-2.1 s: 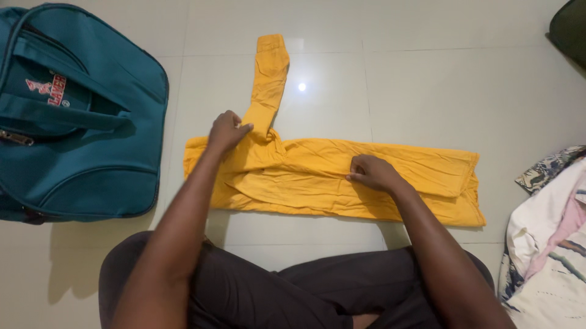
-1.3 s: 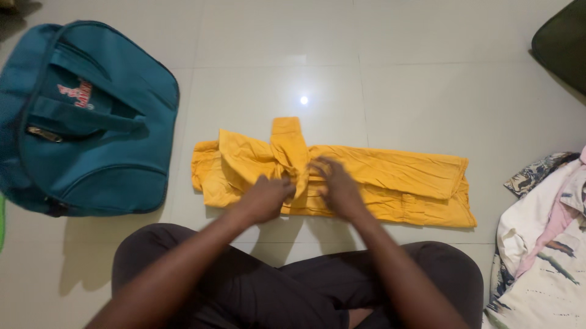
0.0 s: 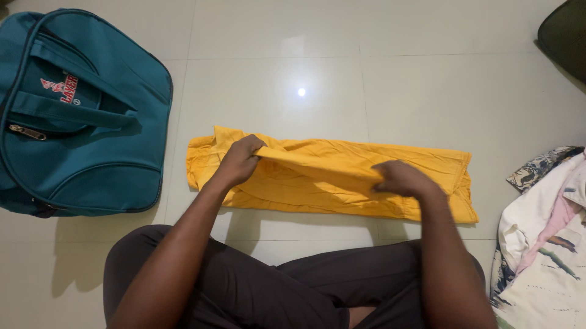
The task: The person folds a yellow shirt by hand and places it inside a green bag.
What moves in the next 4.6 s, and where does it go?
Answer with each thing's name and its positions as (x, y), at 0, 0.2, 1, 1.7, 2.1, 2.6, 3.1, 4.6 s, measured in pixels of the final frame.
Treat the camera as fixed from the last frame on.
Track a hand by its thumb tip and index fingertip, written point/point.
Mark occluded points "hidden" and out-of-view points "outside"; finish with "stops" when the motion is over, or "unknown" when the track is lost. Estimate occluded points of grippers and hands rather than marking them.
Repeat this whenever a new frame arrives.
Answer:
yellow shirt: (330, 177) (336, 178) (343, 170) (341, 173) (336, 178) (334, 179) (328, 177) (333, 174)
left hand: (254, 156)/(264, 151) (264, 149)/(268, 141) (266, 143)/(260, 127) (283, 180)/(289, 175) (284, 189)/(288, 184) (225, 138)/(218, 137) (237, 142)/(232, 138) (317, 176)/(307, 147)
right hand: (374, 192)/(374, 169) (395, 161)/(401, 151) (392, 170)/(401, 149) (424, 176)/(431, 154) (422, 193)/(424, 177) (372, 169)/(377, 157) (335, 179)/(332, 157) (337, 169)/(338, 145)

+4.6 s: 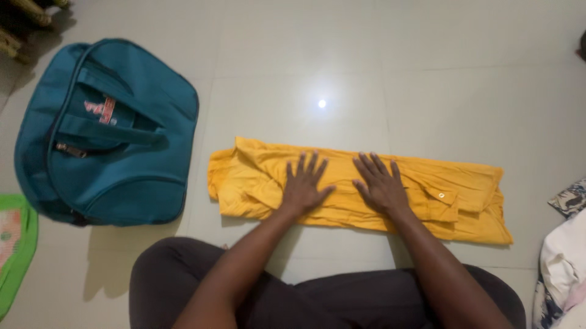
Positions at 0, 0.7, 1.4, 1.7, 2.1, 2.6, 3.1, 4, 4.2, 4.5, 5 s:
left hand: (334, 188)/(324, 158) (275, 160)/(264, 139) (285, 173)/(279, 151) (320, 184)/(317, 157) (321, 184)/(318, 158) (321, 186)/(318, 159) (320, 184)/(317, 157) (318, 180)/(313, 155) (317, 181)/(313, 155) (318, 179)/(314, 154) (309, 182)/(307, 157)
right hand: (354, 181)/(357, 157) (354, 181)/(357, 158) (358, 179)/(363, 157) (362, 174)/(369, 152) (397, 169)/(412, 149) (445, 184)/(464, 164) (435, 170)/(452, 152) (350, 193)/(355, 165) (348, 193)/(353, 164) (341, 182)/(350, 156) (340, 189)/(342, 163)

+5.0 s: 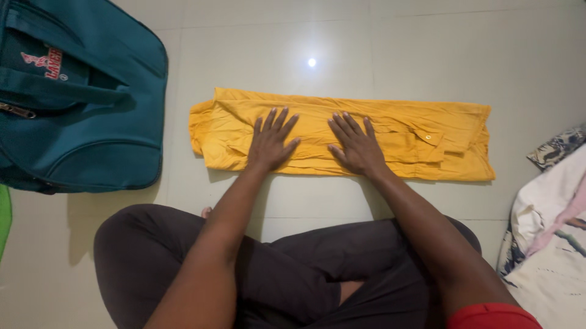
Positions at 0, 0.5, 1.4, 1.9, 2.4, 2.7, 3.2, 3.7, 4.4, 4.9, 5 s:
left hand: (299, 141)/(295, 114) (279, 128)/(266, 104) (311, 184)/(298, 152) (304, 184)/(289, 143) (300, 187)/(287, 138) (305, 188)/(290, 136) (298, 179)/(284, 137) (291, 131)/(281, 108) (275, 123)/(259, 96) (314, 253)/(297, 243) (306, 267)/(284, 254)
right hand: (330, 146)/(332, 119) (330, 148)/(331, 121) (272, 244)/(279, 238) (314, 238)/(324, 236) (268, 321)/(288, 313) (258, 293)/(276, 294) (298, 232)/(307, 225) (374, 112)/(383, 97) (372, 114)/(385, 96) (314, 177)/(326, 163) (319, 192)/(334, 174)

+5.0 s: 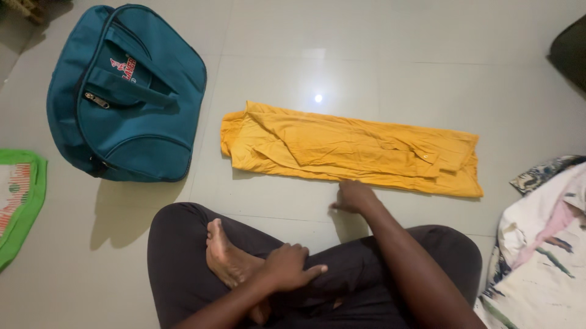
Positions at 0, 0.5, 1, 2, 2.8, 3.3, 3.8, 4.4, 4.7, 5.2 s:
left hand: (324, 269)/(301, 261) outside/(302, 288) (322, 319)/(293, 274) (313, 167)/(308, 146) (266, 156)/(261, 143) (265, 176)/(254, 174) (261, 154)/(253, 152) (289, 146)/(282, 130) (273, 141)/(260, 126) (292, 145)/(281, 125)
right hand: (332, 209)/(345, 194) (341, 223)/(346, 205) (337, 214)/(349, 203) (375, 147)/(382, 142) (347, 150)/(351, 132) (339, 153)/(338, 137) (334, 159)/(334, 141) (321, 159)/(322, 140) (322, 161)/(323, 142) (324, 154)/(327, 139)

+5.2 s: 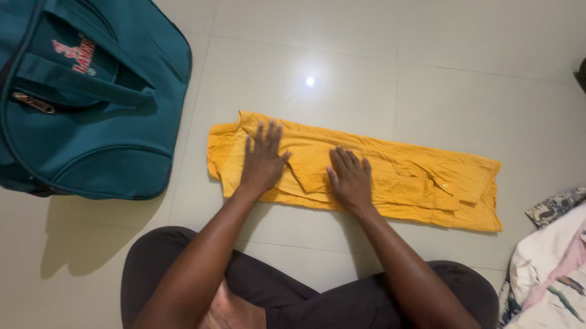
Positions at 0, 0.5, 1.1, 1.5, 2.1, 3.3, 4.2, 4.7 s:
left hand: (290, 153)/(279, 125) (288, 166)/(288, 148) (281, 153)/(283, 151) (274, 158)/(281, 149) (312, 184)/(300, 140) stops
right hand: (328, 168)/(333, 148) (312, 185)/(324, 162) (326, 177)/(328, 170) (310, 187)/(313, 183) (376, 164)/(385, 142) (422, 163)/(428, 144) (457, 169)/(466, 150) (469, 163)/(481, 146)

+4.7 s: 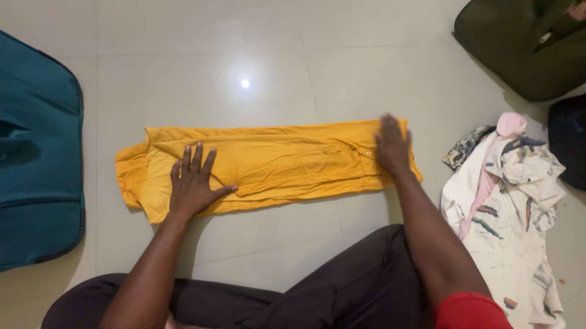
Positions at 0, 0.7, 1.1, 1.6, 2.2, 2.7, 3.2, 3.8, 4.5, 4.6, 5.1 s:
left hand: (236, 189)/(212, 149) (268, 183)/(252, 148) (322, 178)/(315, 150) (216, 182)/(205, 155) (193, 182)/(181, 157) (238, 176)/(230, 151) stops
right hand: (378, 134)/(384, 116) (323, 155)/(324, 133) (323, 154)/(323, 132) (320, 154)/(321, 132) (290, 163)/(291, 139) (288, 163)/(289, 138) (302, 152)/(303, 129) (299, 150)/(304, 129) (327, 144)/(336, 122) (324, 152)/(331, 129) (371, 137)/(379, 123)

